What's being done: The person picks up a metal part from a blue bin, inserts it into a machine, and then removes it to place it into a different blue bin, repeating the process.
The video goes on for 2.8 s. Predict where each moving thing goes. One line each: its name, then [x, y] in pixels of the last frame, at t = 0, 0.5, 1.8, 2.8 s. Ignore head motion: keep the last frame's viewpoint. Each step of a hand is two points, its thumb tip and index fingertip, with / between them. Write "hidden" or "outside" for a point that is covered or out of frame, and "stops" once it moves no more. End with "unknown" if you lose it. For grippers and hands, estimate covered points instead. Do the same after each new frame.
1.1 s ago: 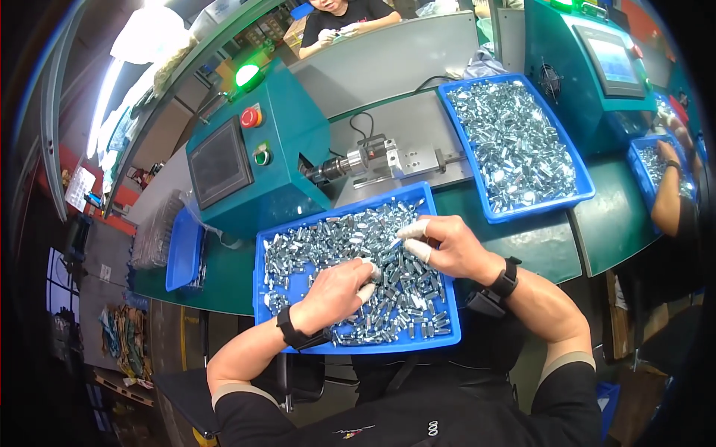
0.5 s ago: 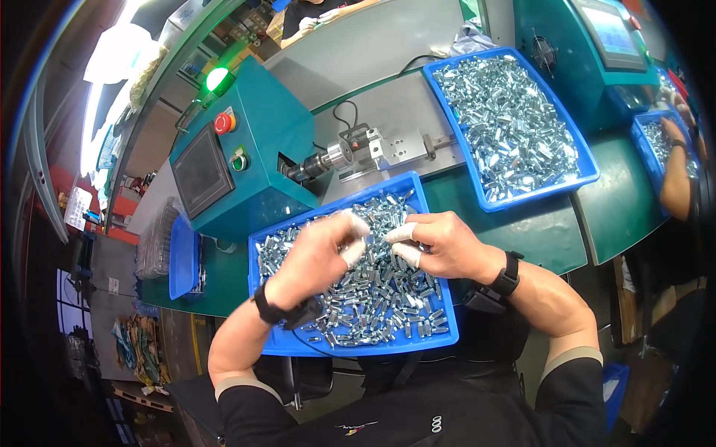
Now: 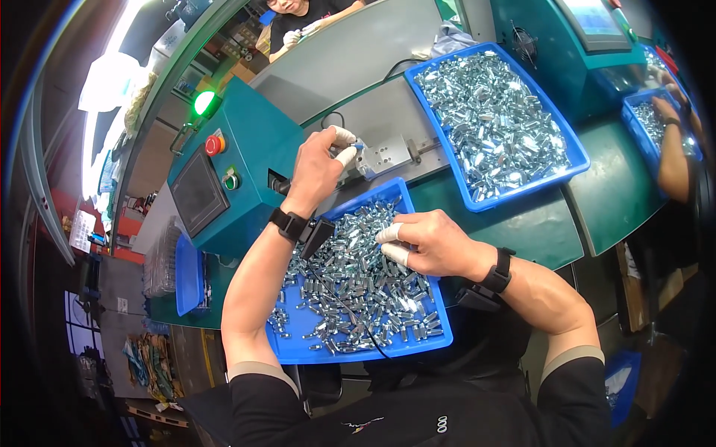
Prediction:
left hand: [354, 151]/[351, 143] [350, 152]/[348, 142] [345, 166]/[357, 150] [334, 266]/[334, 246]

